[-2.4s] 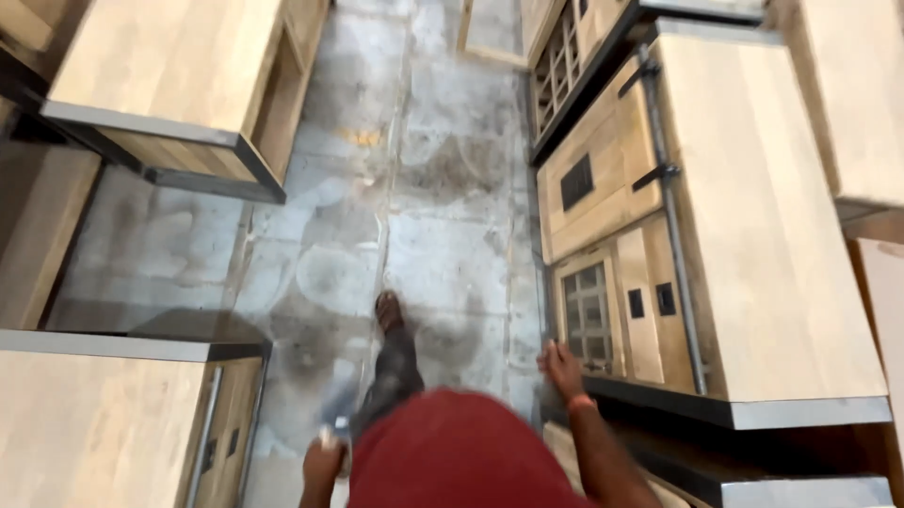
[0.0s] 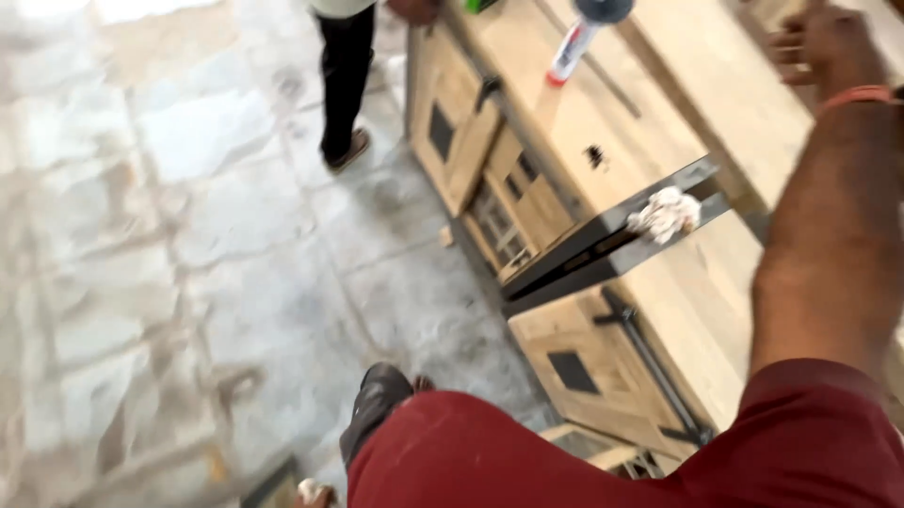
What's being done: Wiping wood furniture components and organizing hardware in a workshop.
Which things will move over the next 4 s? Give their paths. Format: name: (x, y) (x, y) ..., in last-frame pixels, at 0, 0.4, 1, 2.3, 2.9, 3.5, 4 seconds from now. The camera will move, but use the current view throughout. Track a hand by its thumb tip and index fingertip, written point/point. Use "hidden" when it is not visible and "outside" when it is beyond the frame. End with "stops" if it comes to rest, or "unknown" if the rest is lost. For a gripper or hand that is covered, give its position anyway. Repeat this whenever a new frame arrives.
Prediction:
small white wiping rag: hidden hidden (327, 226) (368, 184) (402, 171) (392, 193) (438, 133)
thin paintbrush: hidden hidden outside (705, 105) (706, 105) (708, 111) (708, 114)
right hand: outside/(793, 19) outside outside (687, 102)/(703, 94) (688, 104)/(705, 93) (691, 107)/(704, 101) (691, 110)/(700, 106)

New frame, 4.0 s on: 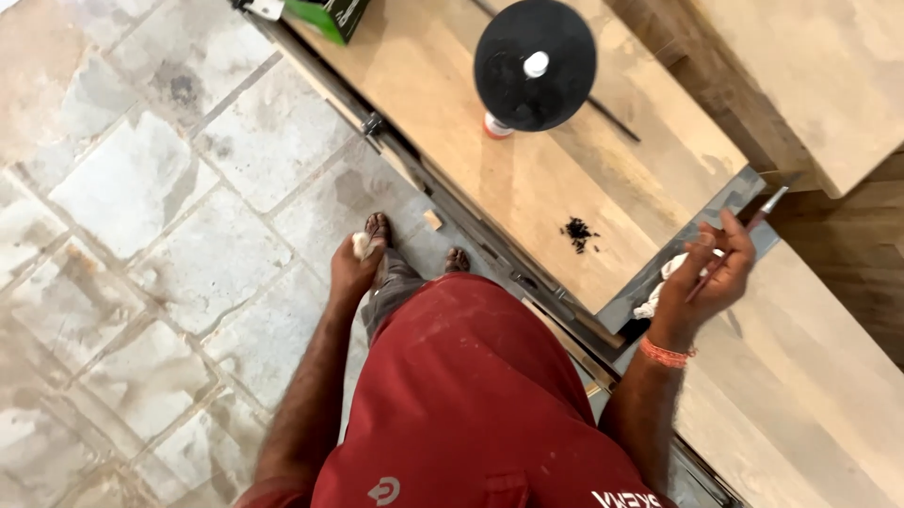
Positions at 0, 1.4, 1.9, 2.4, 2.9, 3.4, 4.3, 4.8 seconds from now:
small white wiping rag: (364, 247) (396, 179) (373, 140) (344, 113) (379, 135) (375, 133) (258, 67) outside
thin paintbrush: (737, 243) (668, 263) (643, 241) (615, 229) (623, 235) (625, 232) (628, 222) (629, 224)
left hand: (382, 245)/(370, 243) (372, 185)/(382, 137) (387, 137)/(369, 121) (344, 90)/(347, 96) (374, 150)/(384, 126) (373, 145)/(382, 132) (279, 79)/(267, 65) (250, 18)/outside
right hand: (709, 233)/(726, 218) (650, 244)/(667, 230) (592, 229)/(632, 228) (566, 218)/(604, 218) (583, 218)/(621, 218) (584, 211)/(623, 215) stops

